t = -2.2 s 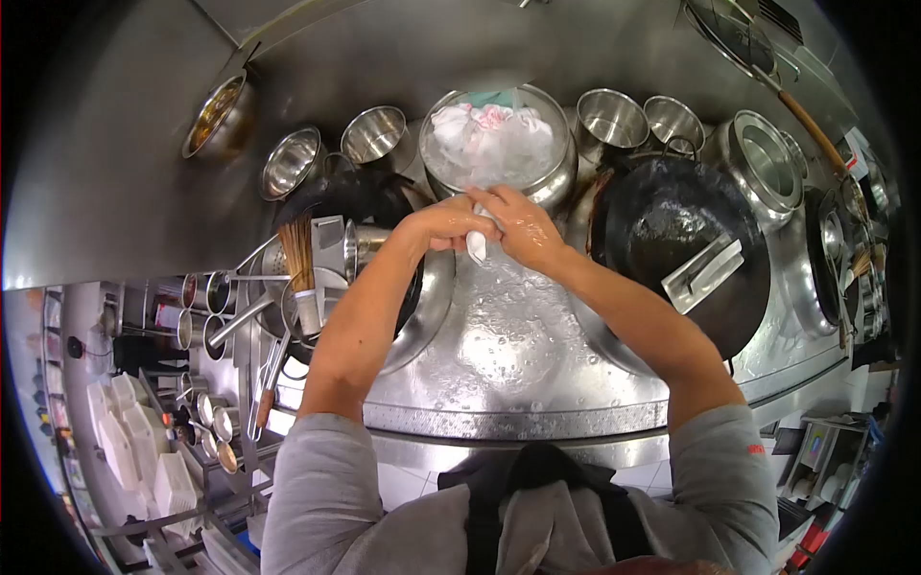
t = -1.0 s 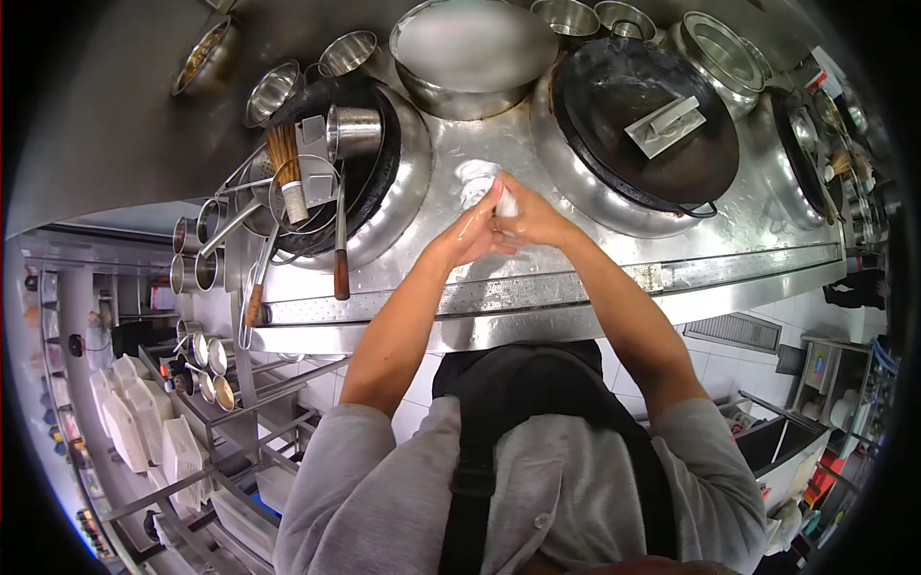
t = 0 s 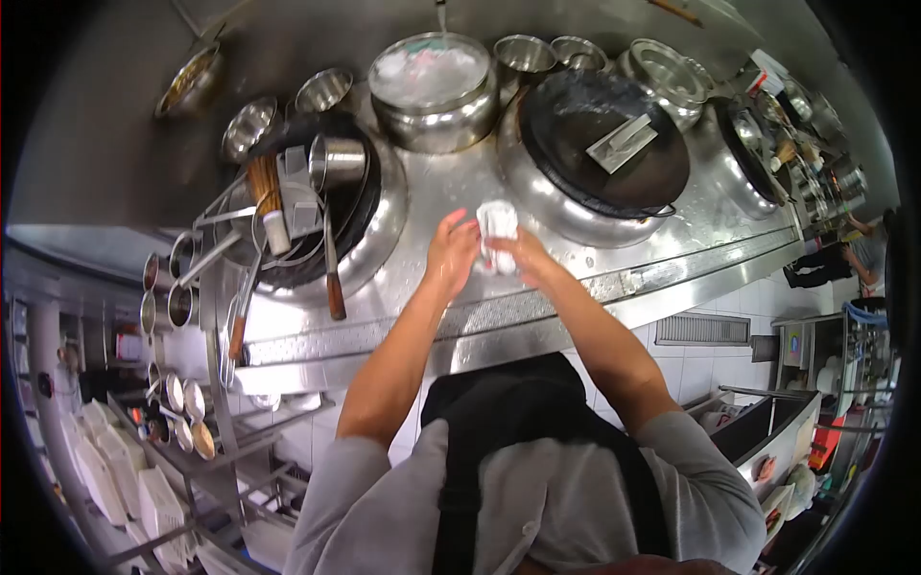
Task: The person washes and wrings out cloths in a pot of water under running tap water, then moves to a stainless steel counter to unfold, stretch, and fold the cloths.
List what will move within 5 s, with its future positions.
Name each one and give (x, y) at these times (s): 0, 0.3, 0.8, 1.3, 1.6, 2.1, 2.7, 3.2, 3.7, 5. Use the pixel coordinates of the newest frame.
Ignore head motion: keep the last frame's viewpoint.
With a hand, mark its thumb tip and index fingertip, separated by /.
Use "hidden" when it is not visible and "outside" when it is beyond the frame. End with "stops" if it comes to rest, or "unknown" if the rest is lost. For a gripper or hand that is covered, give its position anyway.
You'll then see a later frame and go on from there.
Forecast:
white cloth with pink trim: (497, 234) (500, 295) (482, 250) (714, 320) (801, 451) hidden hidden hidden hidden hidden
white cloth with pink trim: hidden hidden hidden hidden hidden hidden (434, 90) (433, 20) (436, 95) (433, 91)
left hand: (476, 239)/(466, 212) (486, 278)/(514, 252) (486, 265)/(489, 255) (643, 287)/(639, 270) (592, 260)/(584, 254) (475, 141)/(472, 136) (420, 99)/(419, 97) (415, 34)/(416, 35) (424, 90)/(422, 93) (431, 92)/(428, 93)
right hand: (487, 240)/(485, 227) (481, 306)/(482, 308) (496, 262)/(489, 236) (703, 321)/(714, 316) (800, 440)/(796, 460) (545, 198)/(538, 198) (447, 93)/(447, 88) outside (439, 88)/(443, 85) (437, 97)/(438, 93)

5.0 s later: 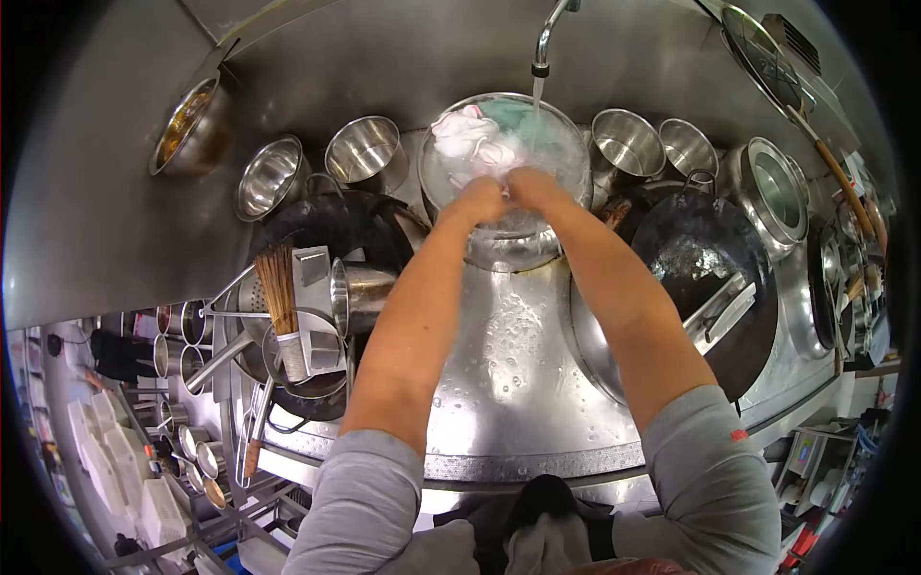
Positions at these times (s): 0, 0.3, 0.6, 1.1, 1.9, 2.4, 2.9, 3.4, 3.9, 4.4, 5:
white cloth with pink trim: (507, 193) (513, 135) (506, 164) (521, 125) (547, 416) (538, 444) (571, 527) (572, 472) (739, 565) hidden hidden
left hand: (504, 201)/(499, 196) (499, 165)/(496, 151) (502, 116)/(500, 117) (536, 169)/(523, 152) (516, 405)/(548, 375) (523, 418)/(534, 391) (553, 486)/(579, 466) (553, 456)/(560, 436) (575, 459)/(575, 438) (547, 433)/(546, 409) (501, 203)/(495, 183)
right hand: (510, 200)/(512, 192) (523, 93)/(520, 91) (508, 145)/(503, 96) (531, 83)/(528, 86) (531, 392)/(517, 379) (527, 441)/(536, 397) (553, 479)/(550, 472) (554, 459)/(562, 438) (721, 535)/(720, 534) (668, 518)/(660, 509) (521, 183)/(515, 164)

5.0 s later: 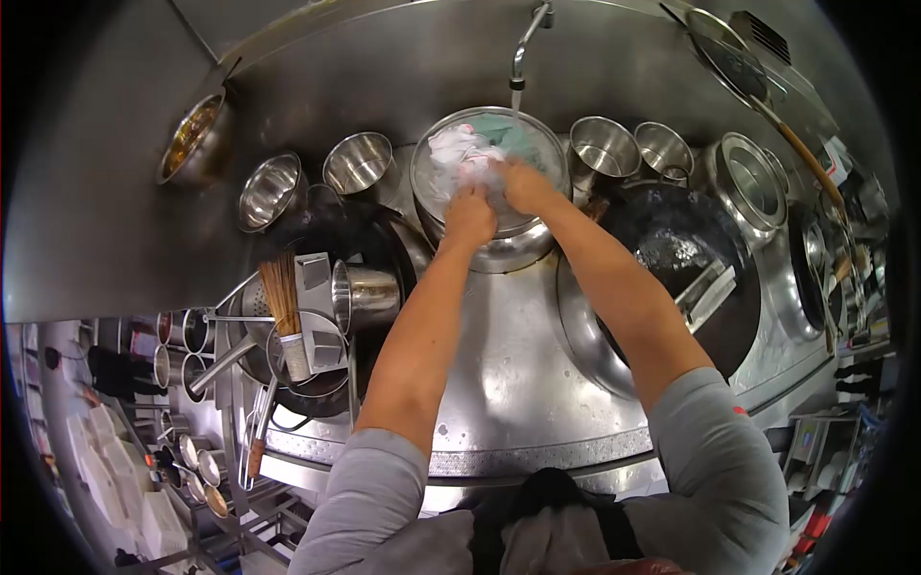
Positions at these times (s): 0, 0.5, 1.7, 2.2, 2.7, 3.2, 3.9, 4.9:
white cloth with pink trim: (486, 170) (499, 135) (486, 81) (472, 193) (492, 107) (485, 184) (522, 178) (508, 379)
left hand: (487, 206)/(481, 188) (485, 176)/(468, 162) (384, 5)/(391, 7) (461, 200)/(461, 183) (472, 148)/(464, 144) (477, 195)/(471, 166) (493, 150)/(509, 152) (504, 403)/(501, 396)
right hand: (505, 187)/(498, 170) (503, 75)/(500, 73) outside (486, 193)/(486, 191) (497, 38)/(496, 27) (498, 198)/(499, 191) (522, 188)/(500, 195) (507, 397)/(502, 374)

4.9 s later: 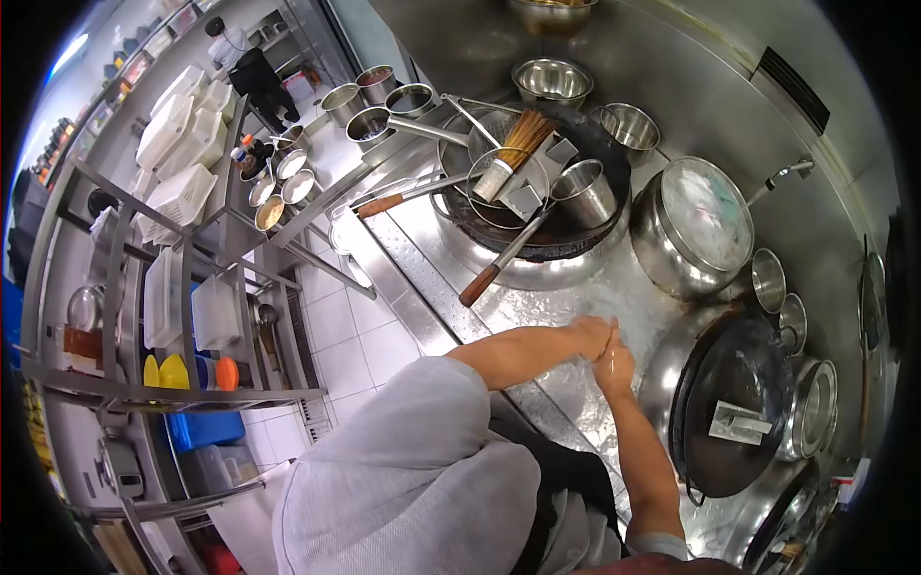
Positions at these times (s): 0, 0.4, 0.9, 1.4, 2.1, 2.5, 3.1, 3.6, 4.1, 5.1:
white cloth with pink trim: (610, 339) (582, 427) (605, 407) outside hidden hidden hidden hidden hidden hidden
white cloth with pink trim: hidden hidden hidden hidden hidden (719, 219) (737, 184) (701, 226) (724, 181) (731, 182)
left hand: (591, 352)/(591, 347) (582, 393)/(620, 385) (582, 385)/(583, 381) (570, 393)/(572, 390) (641, 323)/(647, 307) (696, 222)/(703, 207) (712, 181)/(711, 181) (701, 221)/(700, 219) (722, 121)/(725, 127) (711, 211)/(715, 203)
right hand: (598, 349)/(610, 332) (594, 387)/(597, 384) (589, 389)/(601, 377) outside (628, 448)/(627, 439) (727, 230)/(733, 216) (770, 161)/(774, 161) (699, 234)/(703, 223) (745, 191)/(744, 205) (748, 178)/(742, 170)

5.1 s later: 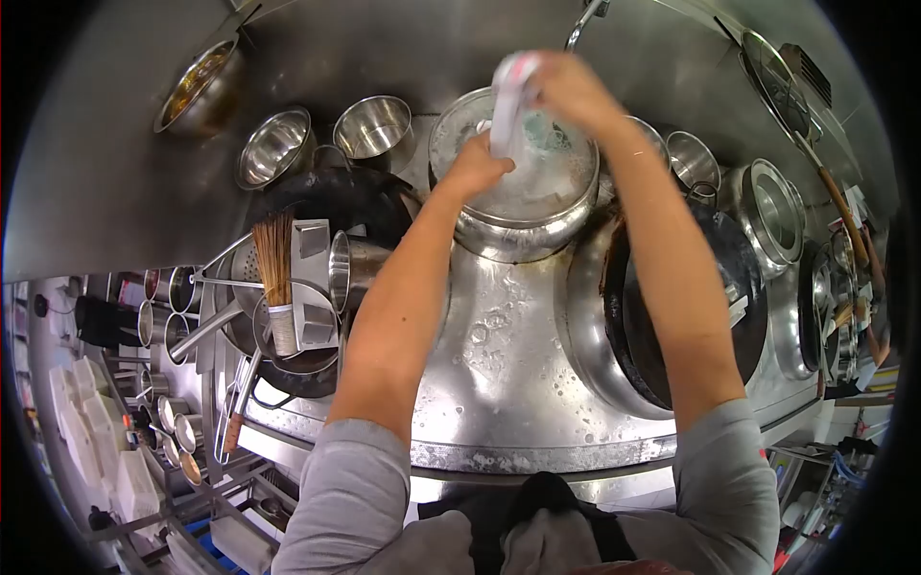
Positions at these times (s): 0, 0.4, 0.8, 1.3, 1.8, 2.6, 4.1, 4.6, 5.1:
white cloth with pink trim: (509, 108) (510, 147) (514, 148) (543, 251) (525, 387) (579, 533) outside hidden hidden
white cloth with pink trim: (490, 140) (490, 140) (490, 140) (490, 140) (490, 140) (490, 140) (490, 140) (473, 152) (526, 142)
left hand: (511, 162)/(509, 143) (514, 115)/(514, 99) (527, 166)/(525, 140) (537, 184)/(522, 194) (501, 352)/(507, 330) (518, 447)/(524, 431) (507, 302)/(509, 290) (495, 182)/(488, 176) (543, 113)/(542, 106)
right hand: (526, 89)/(512, 82) (530, 122)/(523, 82) (519, 139)/(521, 145) (541, 195)/(515, 196) (500, 370)/(492, 352) (484, 450)/(492, 450) (625, 518)/(634, 499) (605, 493)/(612, 471) (540, 140)/(549, 108)

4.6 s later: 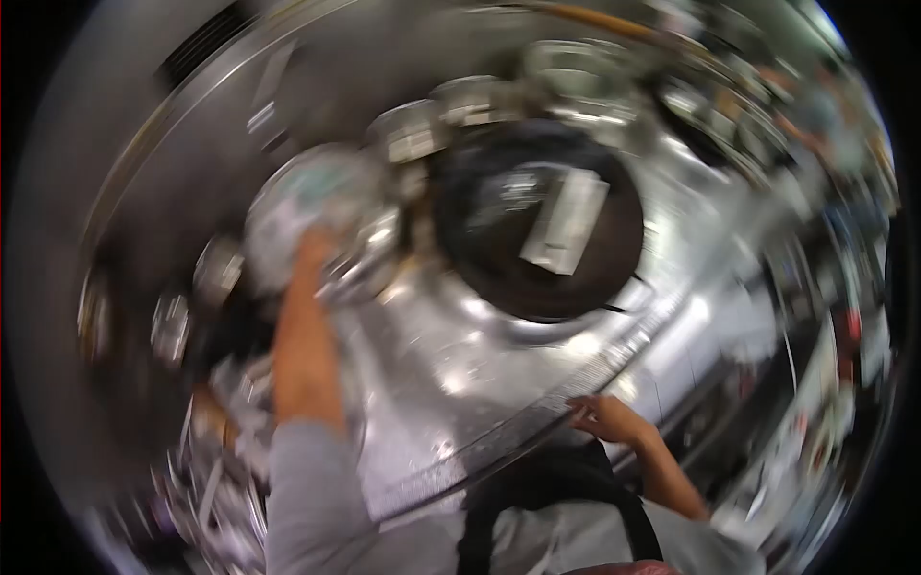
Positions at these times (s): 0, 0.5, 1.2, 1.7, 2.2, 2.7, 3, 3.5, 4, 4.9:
white cloth with pink trim: (299, 230) (284, 215) (309, 206) (331, 219) (297, 228) (312, 217) hidden hidden hidden hidden
left hand: (329, 241)/(324, 239) (272, 192)/(273, 184) (294, 231)/(295, 227) (309, 247)/(305, 245) (311, 251)/(290, 247) (436, 440)/(431, 430) (406, 525)/(413, 533) outside outside outside
right hand: (573, 426)/(568, 403) (281, 212)/(279, 181) (268, 162)/(280, 167) (342, 231)/(340, 220) (281, 208)/(275, 194) (449, 426)/(455, 420) (441, 456)/(445, 453) (429, 492)/(420, 476) outside outside

